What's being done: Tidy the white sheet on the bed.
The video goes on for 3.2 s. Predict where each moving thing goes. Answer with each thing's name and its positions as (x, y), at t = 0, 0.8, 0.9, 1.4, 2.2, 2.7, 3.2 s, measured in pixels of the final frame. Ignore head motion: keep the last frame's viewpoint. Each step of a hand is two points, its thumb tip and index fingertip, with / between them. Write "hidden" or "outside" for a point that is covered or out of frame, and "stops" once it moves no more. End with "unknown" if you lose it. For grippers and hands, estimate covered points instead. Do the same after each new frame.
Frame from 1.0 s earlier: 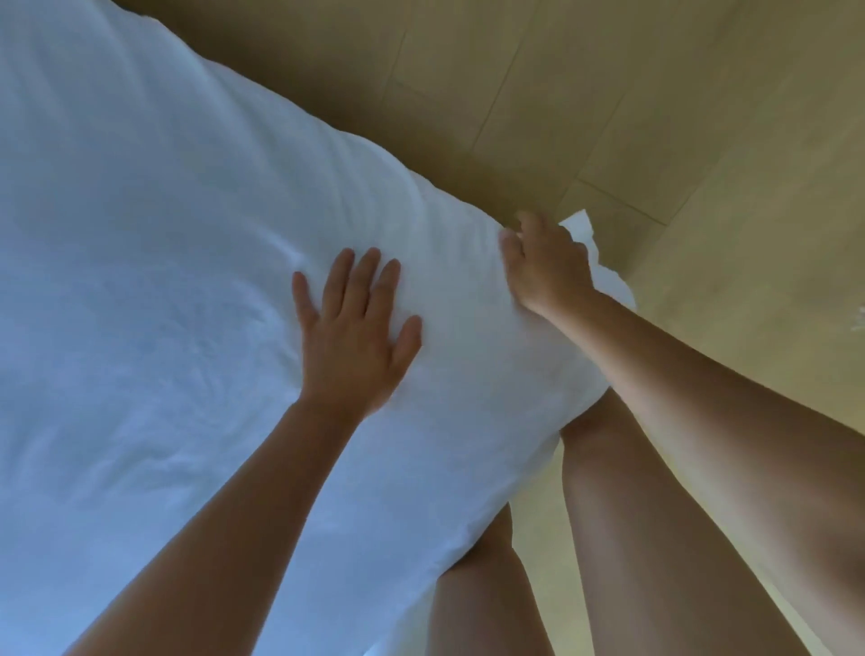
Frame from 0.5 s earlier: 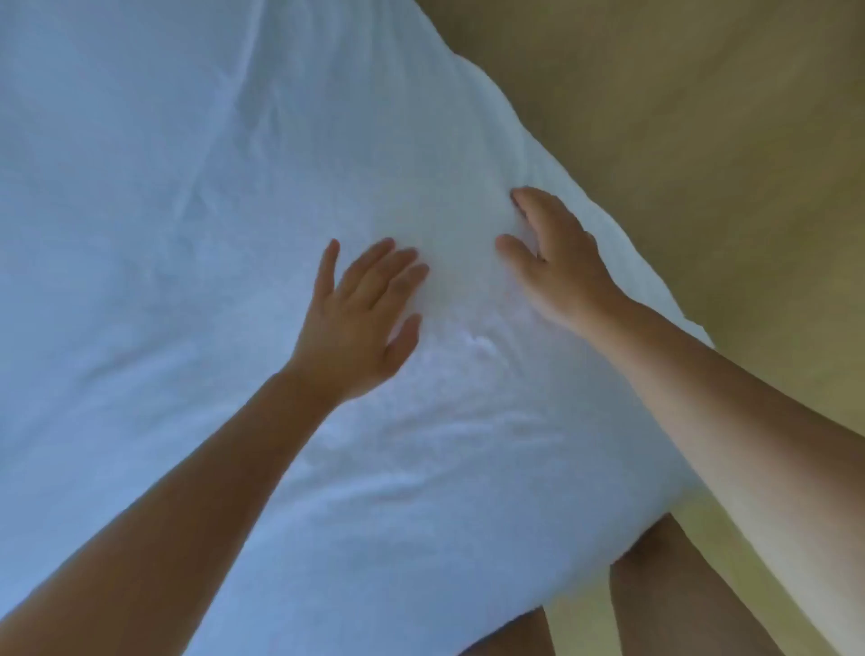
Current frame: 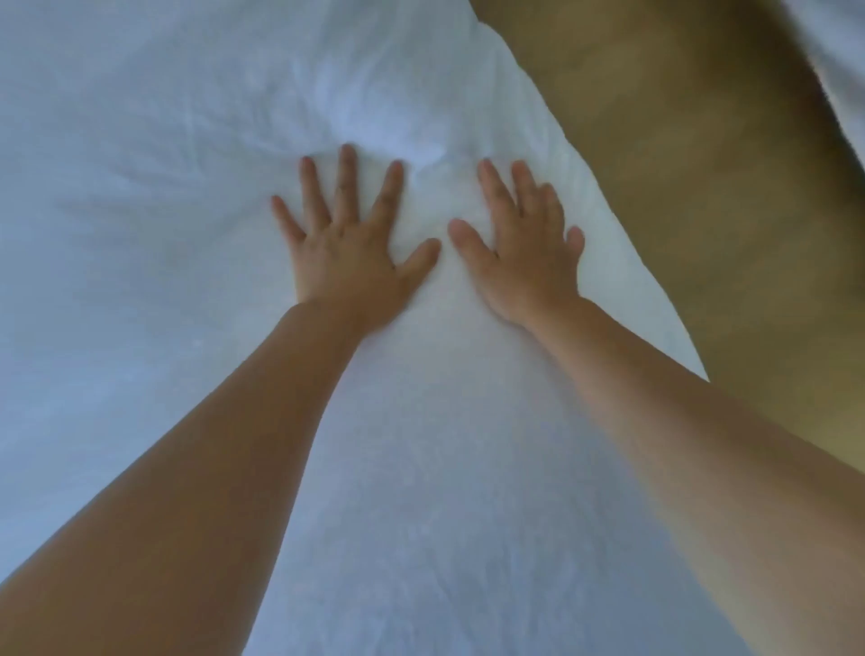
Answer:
white bed sheet: (284, 352) (377, 300) (391, 312) (467, 365) (600, 476) (569, 588) outside
left hand: (430, 236)/(392, 149) (492, 179)/(450, 118) (533, 221)/(488, 161) (724, 491)/(660, 434) (802, 627)/(745, 533) outside outside
right hand: (458, 219)/(485, 164) (547, 190)/(530, 222) (572, 228)/(553, 270) (640, 332)/(627, 371) (806, 542)/(792, 562) (815, 634)/(786, 644) outside

